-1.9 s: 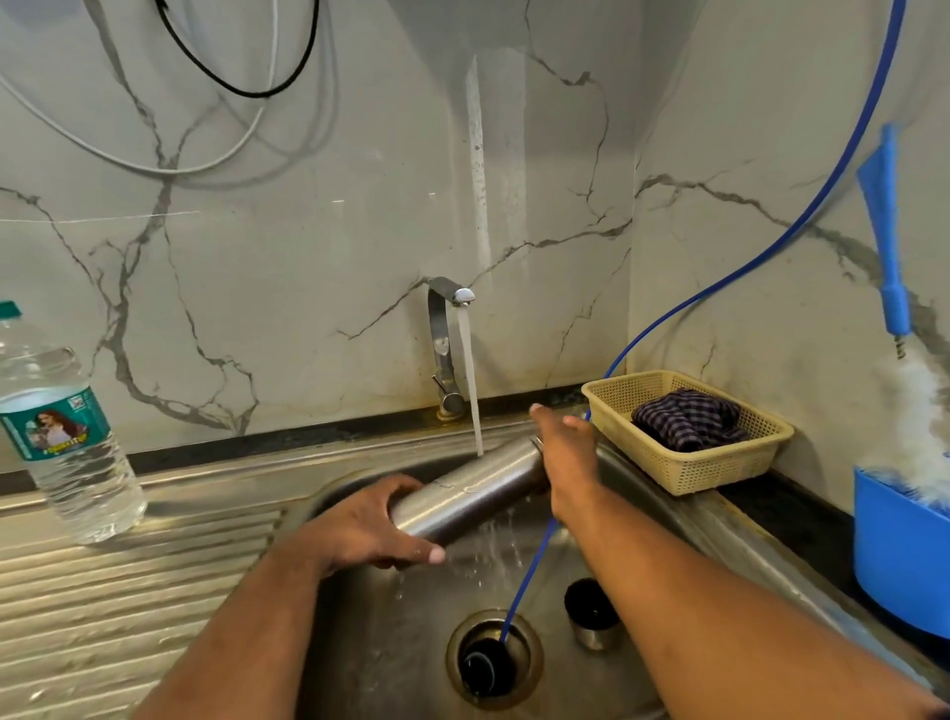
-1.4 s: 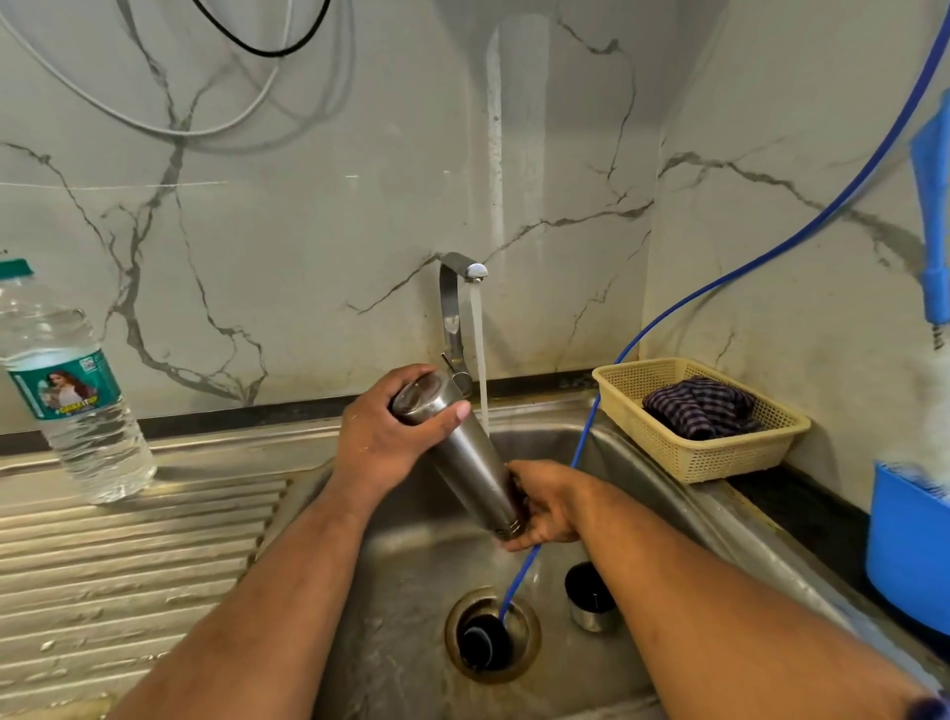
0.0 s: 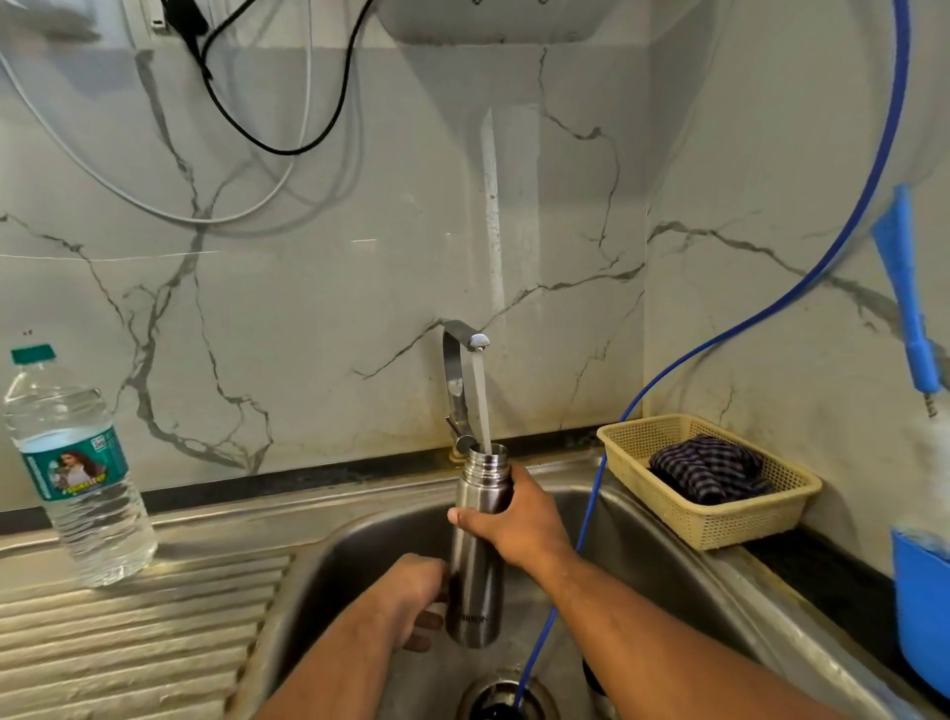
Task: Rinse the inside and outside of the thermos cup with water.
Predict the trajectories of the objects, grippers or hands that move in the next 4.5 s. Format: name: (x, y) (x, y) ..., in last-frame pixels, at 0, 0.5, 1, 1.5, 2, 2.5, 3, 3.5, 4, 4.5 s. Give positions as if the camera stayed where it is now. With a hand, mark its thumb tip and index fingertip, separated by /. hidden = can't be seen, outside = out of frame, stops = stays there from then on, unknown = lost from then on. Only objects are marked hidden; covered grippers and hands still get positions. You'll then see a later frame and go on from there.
stainless steel thermos body: (479, 546) (489, 535) (496, 532) (490, 534) (507, 578) (465, 550) (447, 564) (453, 556) (449, 585) (460, 520)
left hand: (447, 570)/(461, 582) (438, 564)/(448, 576) (434, 560)/(448, 562) (435, 568)/(450, 557) (442, 577)/(452, 558) (425, 538)/(443, 563) (429, 572)/(456, 636) (423, 595)/(455, 635) (413, 598)/(438, 632) (393, 508)/(386, 524)
right hand: (452, 524)/(483, 477) (460, 520)/(493, 472) (464, 518)/(495, 469) (461, 519)/(494, 473) (462, 526)/(498, 484) (436, 511)/(475, 464) (427, 437)/(436, 427) (447, 453)/(437, 446) (467, 455)/(457, 459) (556, 455)/(534, 459)

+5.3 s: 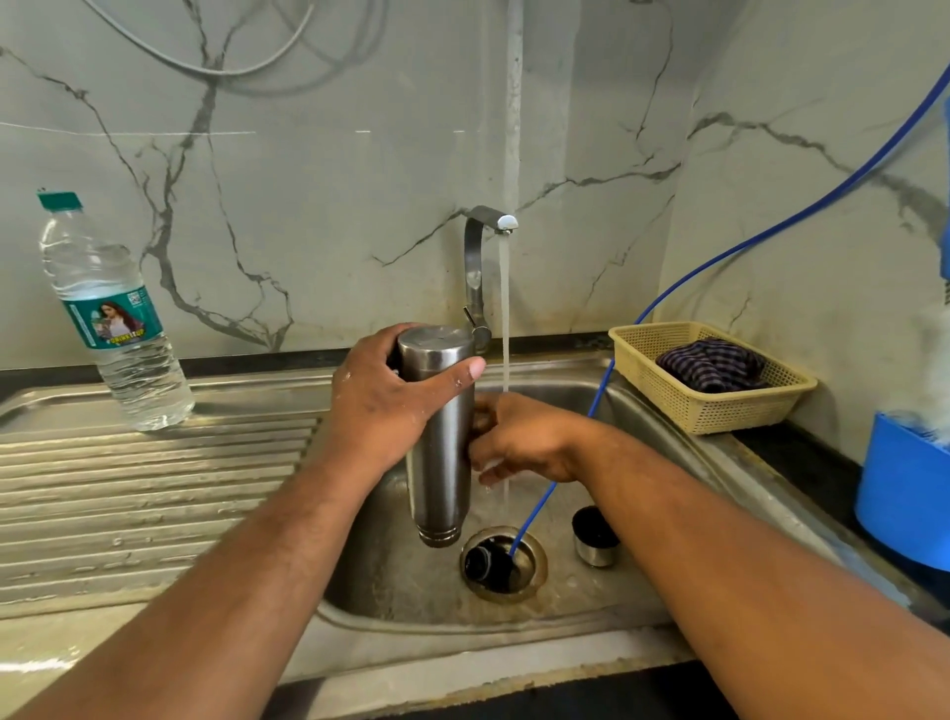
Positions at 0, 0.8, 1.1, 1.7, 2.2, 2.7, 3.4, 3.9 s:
stainless steel thermos body: (438, 439) (440, 410) (440, 397) (444, 394) (296, 290) (235, 309) (234, 320) (238, 320)
left hand: (480, 361)/(443, 335) (474, 366)/(423, 305) (476, 367)/(429, 303) (368, 448)/(364, 421) (382, 474)/(380, 438) (384, 481)/(384, 449) (373, 469)/(379, 439) (379, 464)/(381, 427)
right hand: (469, 466)/(441, 425) (417, 426)/(437, 373) (420, 417)/(447, 366) (404, 393)/(452, 346) (261, 284)/(304, 244) (199, 306)/(246, 272) (203, 319)/(265, 284) (404, 320)/(431, 312)

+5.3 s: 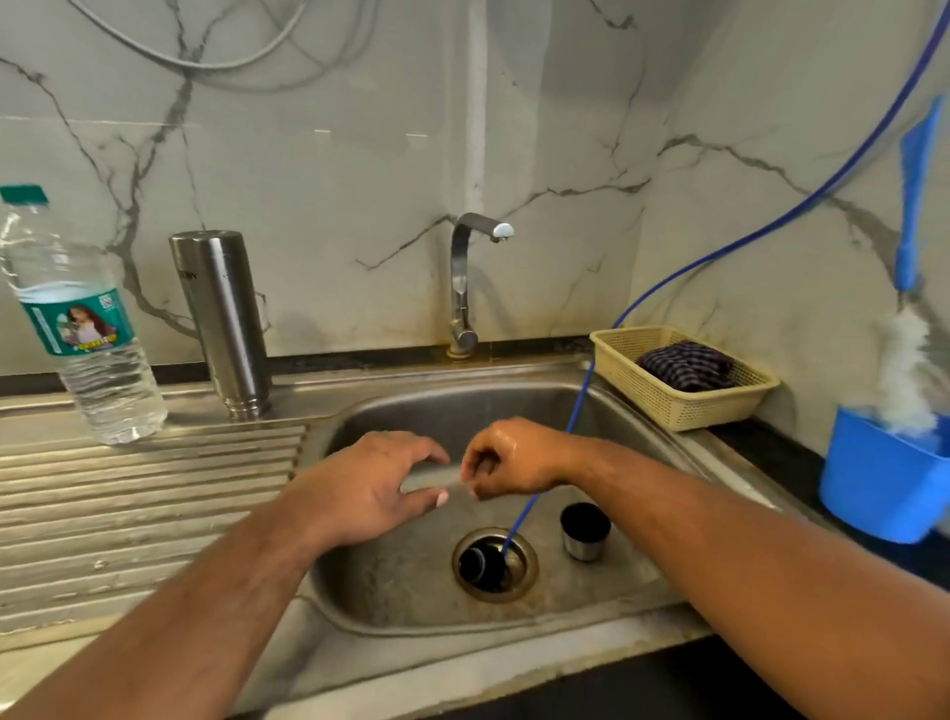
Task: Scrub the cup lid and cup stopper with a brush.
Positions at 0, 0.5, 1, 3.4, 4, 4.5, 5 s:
steel cup lid with black lining: (585, 531) (569, 522) (554, 512) (562, 447) (561, 444) (520, 418) (431, 397)
blue and white bottle brush: (902, 327) (902, 327) (902, 327) hidden hidden (839, 227) (535, 355)
left hand: (450, 487)/(455, 452) (443, 503)/(448, 471) (422, 496)/(429, 463) (599, 473)/(552, 427) (597, 470)/(554, 419) (562, 416)/(521, 416) (416, 366)/(450, 382)

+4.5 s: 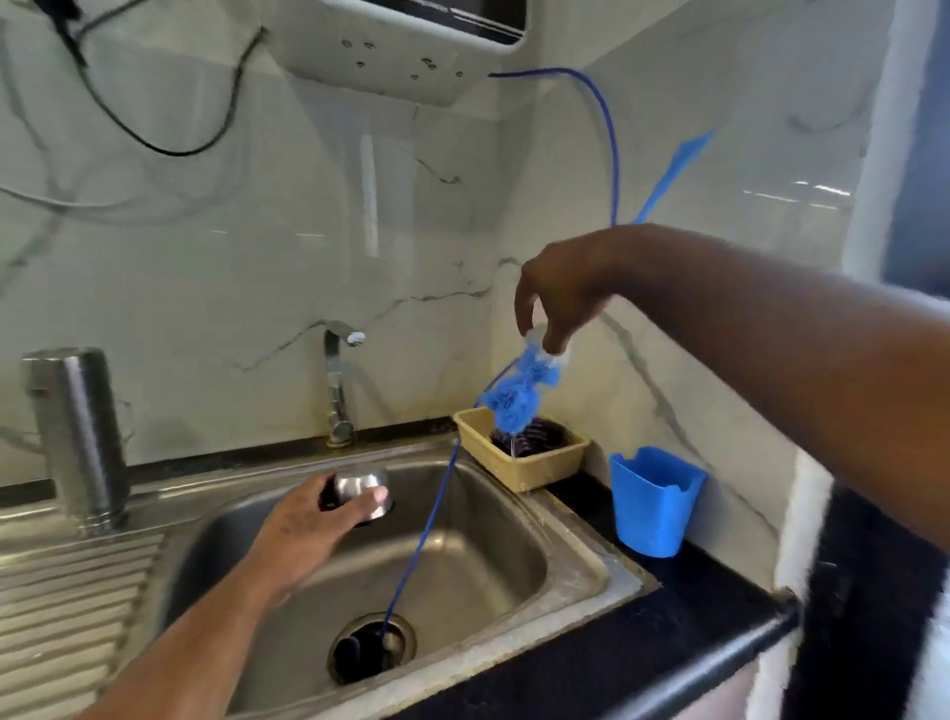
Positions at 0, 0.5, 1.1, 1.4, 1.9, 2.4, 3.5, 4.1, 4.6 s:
steel cup lid with black lining: (361, 494) (288, 487) (283, 485) (277, 477) (277, 474) (267, 474) (282, 479) stops
blue and white bottle brush: (549, 338) (373, 445) (370, 461) (369, 459) (368, 464) stops
left hand: (389, 488)/(368, 493) (273, 459)/(309, 470) (257, 461)/(296, 468) (264, 448)/(290, 453) (261, 461)/(290, 461) (269, 448)/(285, 451) (272, 455)/(298, 459) (266, 460)/(293, 458) (252, 440)/(293, 455)
right hand: (550, 349)/(527, 330) (353, 456)/(343, 423) (347, 466)/(342, 424) (347, 470)/(341, 419) (345, 473)/(341, 426) (347, 466)/(344, 420) (346, 472)/(342, 428) (348, 467)/(348, 424) (342, 474)/(338, 429)

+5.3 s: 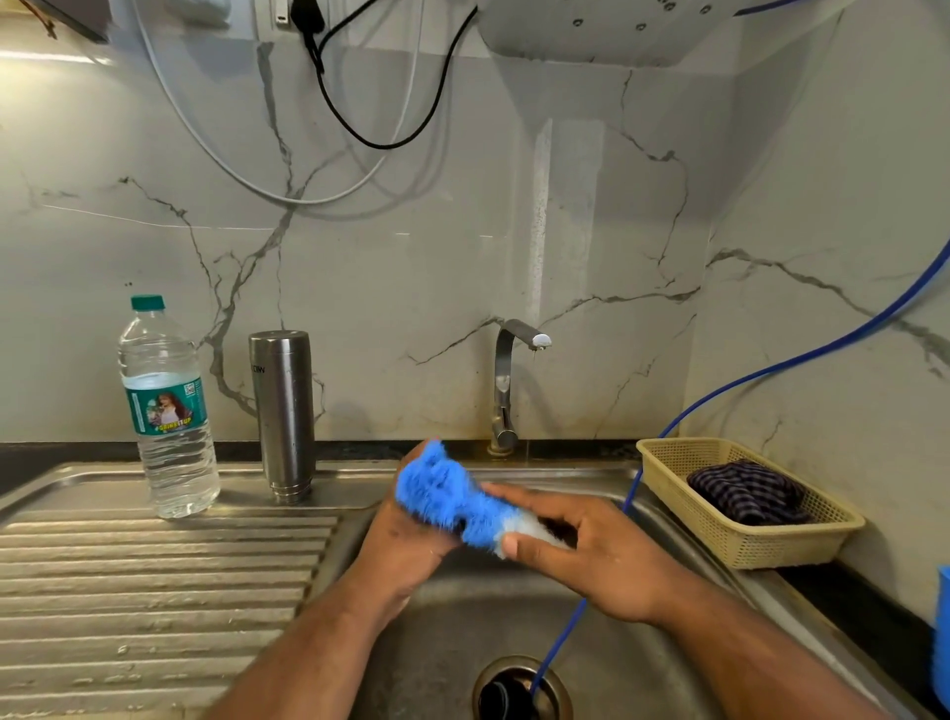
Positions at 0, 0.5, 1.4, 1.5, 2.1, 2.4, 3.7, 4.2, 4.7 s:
blue and white bottle brush: (531, 531) (562, 504) (554, 507) (556, 507) (558, 506) (557, 507) (556, 504) (560, 509) (542, 500)
left hand: (485, 533)/(453, 448) (480, 530)/(446, 446) (491, 534)/(459, 459) (491, 539)/(463, 463) (490, 544)/(460, 456) (490, 544)/(455, 449) (432, 469)/(467, 476) (422, 446)/(457, 466) (429, 449)/(457, 458)
right hand: (507, 535)/(490, 477) (535, 505)/(521, 458) (531, 505)/(515, 457) (530, 508)/(518, 457) (534, 506)/(519, 461) (534, 507)/(516, 462) (530, 500)/(519, 454) (531, 503)/(526, 454) (518, 501)/(515, 448)

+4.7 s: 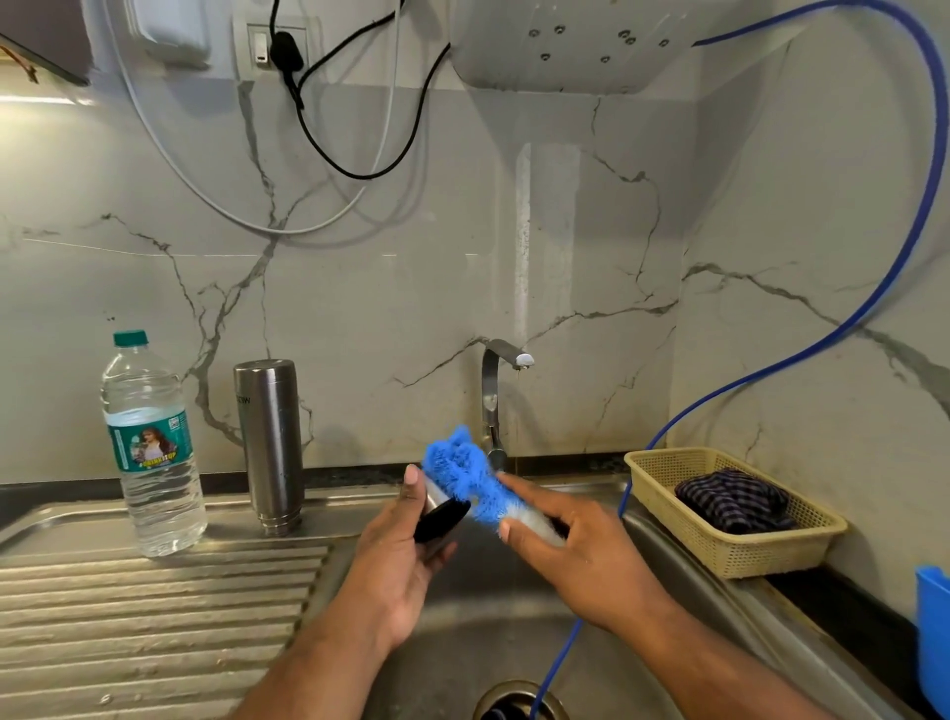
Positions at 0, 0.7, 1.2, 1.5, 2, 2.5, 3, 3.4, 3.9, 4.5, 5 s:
steel cup lid with black lining: (439, 512) (427, 512) (421, 514) (413, 503) (449, 542) (444, 534) (439, 549) (433, 544) (432, 543) (430, 539) (424, 547)
blue and white bottle brush: (530, 520) (528, 525) (533, 522) (554, 503) (551, 542) (534, 538) (530, 550) (530, 547) (528, 546) (515, 535) (521, 545)
left hand: (416, 473)/(445, 480) (408, 472)/(438, 484) (399, 479)/(429, 488) (385, 462)/(413, 481) (463, 496)/(472, 511) (451, 487)/(465, 521) (447, 491)/(452, 517) (416, 467)/(443, 485) (425, 471)/(450, 501) (431, 482)/(455, 516) (408, 470)/(436, 507)
right hand: (506, 522)/(501, 468) (506, 526)/(498, 473) (511, 524)/(504, 469) (527, 515)/(521, 451) (522, 546)/(512, 479) (507, 544)/(502, 488) (504, 561)/(488, 500) (502, 550)/(492, 493) (502, 552)/(491, 503) (493, 561)/(484, 511) (496, 571)/(486, 508)

